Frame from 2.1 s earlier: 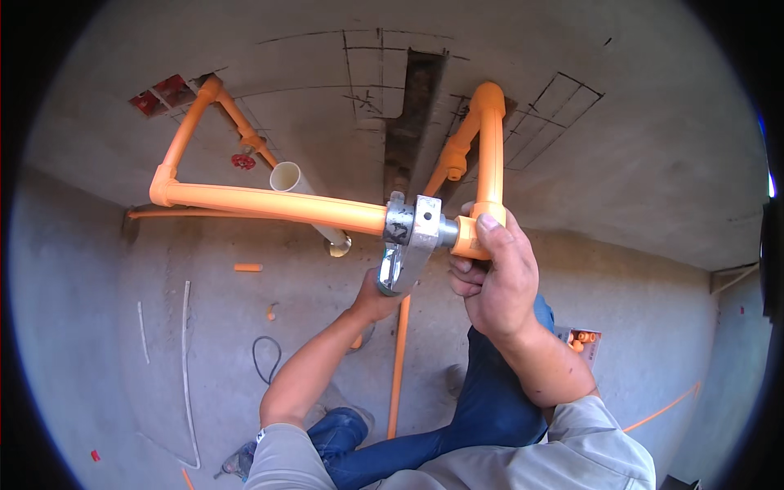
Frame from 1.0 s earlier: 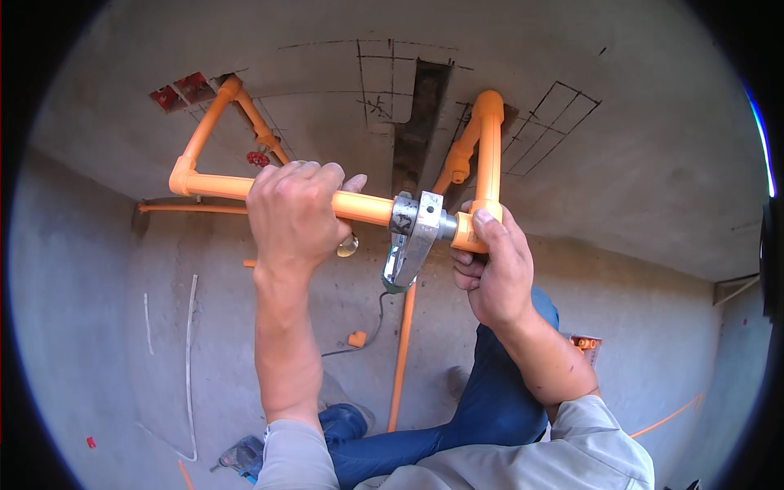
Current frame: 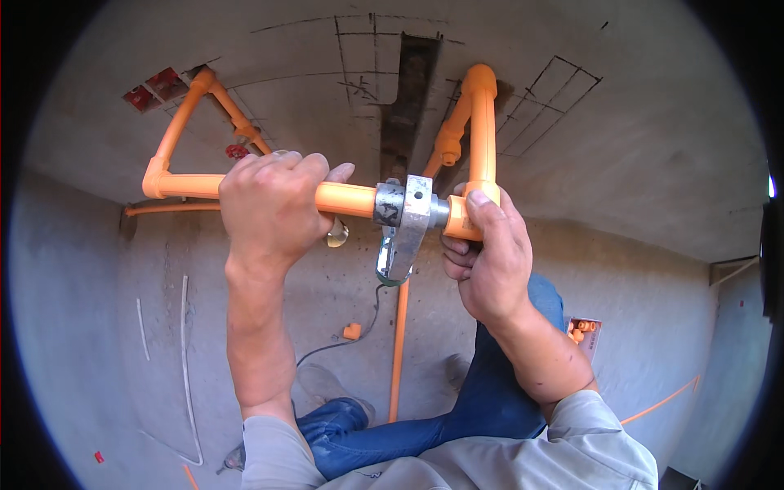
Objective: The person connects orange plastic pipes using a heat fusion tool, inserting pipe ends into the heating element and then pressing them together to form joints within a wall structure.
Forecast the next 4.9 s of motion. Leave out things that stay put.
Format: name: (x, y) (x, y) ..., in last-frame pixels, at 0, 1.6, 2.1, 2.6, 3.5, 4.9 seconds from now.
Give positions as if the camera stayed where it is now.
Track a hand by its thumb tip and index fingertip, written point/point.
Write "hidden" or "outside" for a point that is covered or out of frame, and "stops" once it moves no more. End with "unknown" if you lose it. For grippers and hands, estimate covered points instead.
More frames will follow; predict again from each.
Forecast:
right hand: (477, 192)/(458, 190) (471, 192)/(451, 192) (470, 191)/(451, 189) (466, 191)/(447, 189) stops

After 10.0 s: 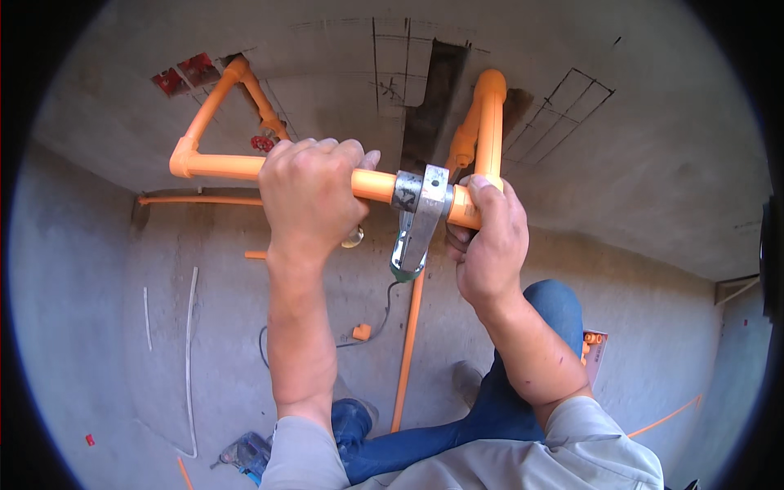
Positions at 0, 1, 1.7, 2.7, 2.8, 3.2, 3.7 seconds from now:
green-handled heat fusion tool: (415, 232) (415, 232) (409, 246) (415, 252) stops
left hand: (374, 151)/(339, 173) (410, 292)/(406, 251) (434, 273)/(425, 255) (428, 276)/(424, 262) (428, 277)/(425, 264) (428, 278)/(426, 261) (430, 277)/(423, 267)
right hand: (483, 176)/(466, 185) (492, 177)/(470, 180) (494, 165)/(478, 179) (493, 160)/(476, 180) stops

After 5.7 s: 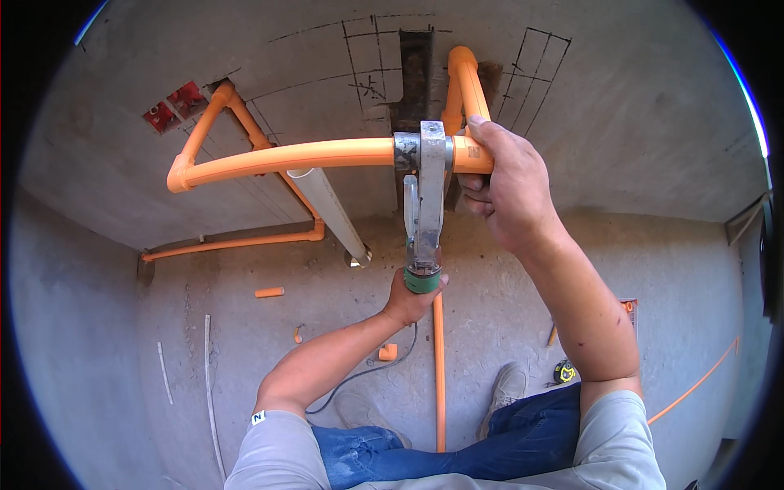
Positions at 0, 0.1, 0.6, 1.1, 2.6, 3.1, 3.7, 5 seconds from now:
green-handled heat fusion tool: (426, 229) (426, 229) (426, 234) (425, 238) (425, 240) (424, 239) (429, 235) (455, 236)
orange pipe assembly with elbow fitting: (472, 93) (472, 93) (475, 92) (471, 92) (475, 93) (491, 94) (526, 100) (549, 106)
left hand: (446, 278)/(440, 266) (446, 277)/(440, 266) (450, 282)/(440, 287) (446, 291)/(436, 292) (444, 296)/(429, 300) (442, 298)/(430, 301) (448, 288)/(442, 284) (447, 285)/(440, 279)
right hand: (476, 117)/(464, 139) (477, 114)/(467, 142) (479, 114)/(469, 141) (479, 115)/(471, 151) (481, 121)/(469, 145) (499, 120)/(489, 147) (549, 126)/(534, 145) (575, 131)/(557, 150)

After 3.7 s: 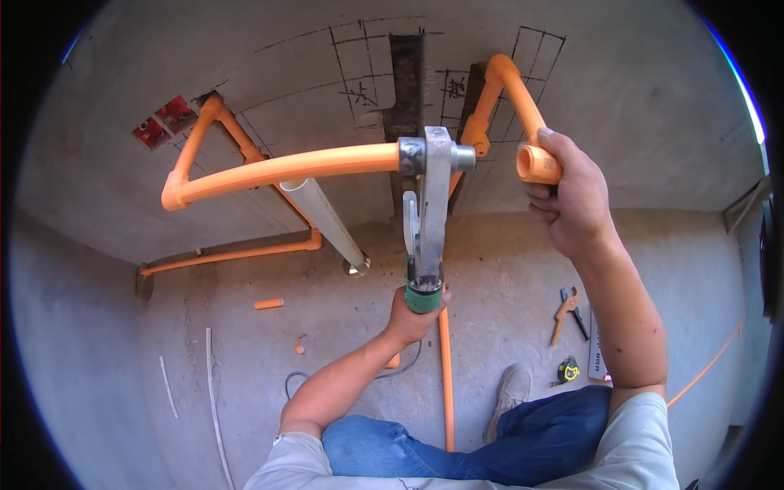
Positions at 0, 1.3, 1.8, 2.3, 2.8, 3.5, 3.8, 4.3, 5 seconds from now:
green-handled heat fusion tool: (428, 243) (453, 241) (313, 338) (240, 342) (247, 335) (209, 316) stops
orange pipe assembly with red valve: (250, 175) (250, 175) (250, 175) (250, 175) (250, 175) (250, 175) (239, 172) (237, 177) (232, 180)
orange pipe assembly with elbow fitting: (522, 102) (546, 107) (557, 87) (552, 90) (557, 90) (486, 101) (449, 99) (435, 97) (426, 90)
left hand: (449, 295)/(443, 290) (448, 291)/(440, 285) (341, 377)/(340, 383) (261, 342)/(262, 343) (268, 335)/(271, 341) (340, 234)/(325, 189) (344, 166)/(357, 114) (336, 166)/(346, 135) (331, 168)/(340, 142)
right hand: (547, 128)/(532, 148) (573, 131)/(555, 152) (597, 122)/(571, 126) (590, 127)/(569, 132) (600, 133)/(575, 137) (511, 133)/(493, 159) (469, 135)/(461, 164) (449, 130)/(454, 167) (443, 114)/(451, 146)

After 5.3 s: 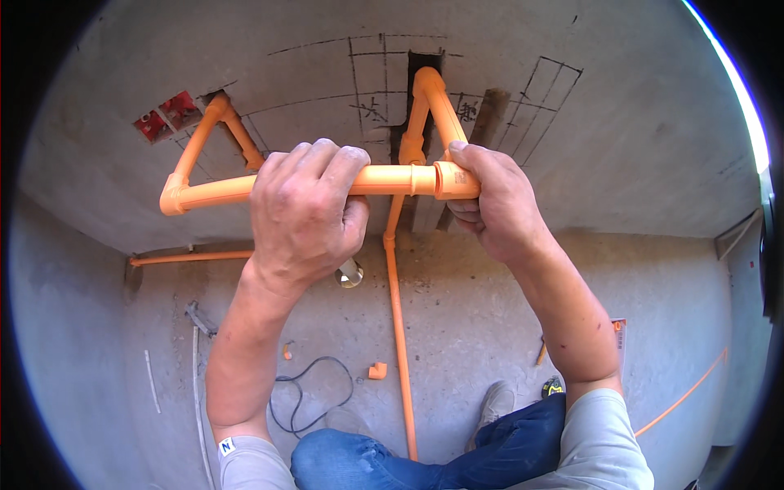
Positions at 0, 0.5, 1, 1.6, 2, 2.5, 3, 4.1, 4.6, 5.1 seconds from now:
orange pipe assembly with red valve: (239, 189) (238, 189) (240, 187) (244, 186) (245, 184) (247, 186) (247, 183) (267, 176) stops
orange pipe assembly with elbow fitting: (445, 116) (443, 115) (444, 112) (440, 106) (439, 103) (436, 103) (435, 100) (440, 105) (440, 115) (436, 108)
left hand: (344, 186)/(357, 161) (345, 186)/(356, 162) (382, 155)/(341, 174) (381, 149)/(352, 169) (384, 146)/(355, 164) (385, 149)/(356, 165) (385, 144)/(357, 164) (386, 223)/(379, 211) (409, 200)/(403, 195) (409, 189)/(409, 182)
right hand: (458, 143)/(456, 173) (455, 140)/(448, 170) (452, 134)/(447, 170) (452, 126)/(441, 159) (448, 126)/(439, 158) (444, 125)/(438, 157) (444, 126)/(436, 159) (443, 138)/(439, 170) (435, 132)/(438, 173) (437, 134)/(433, 168)

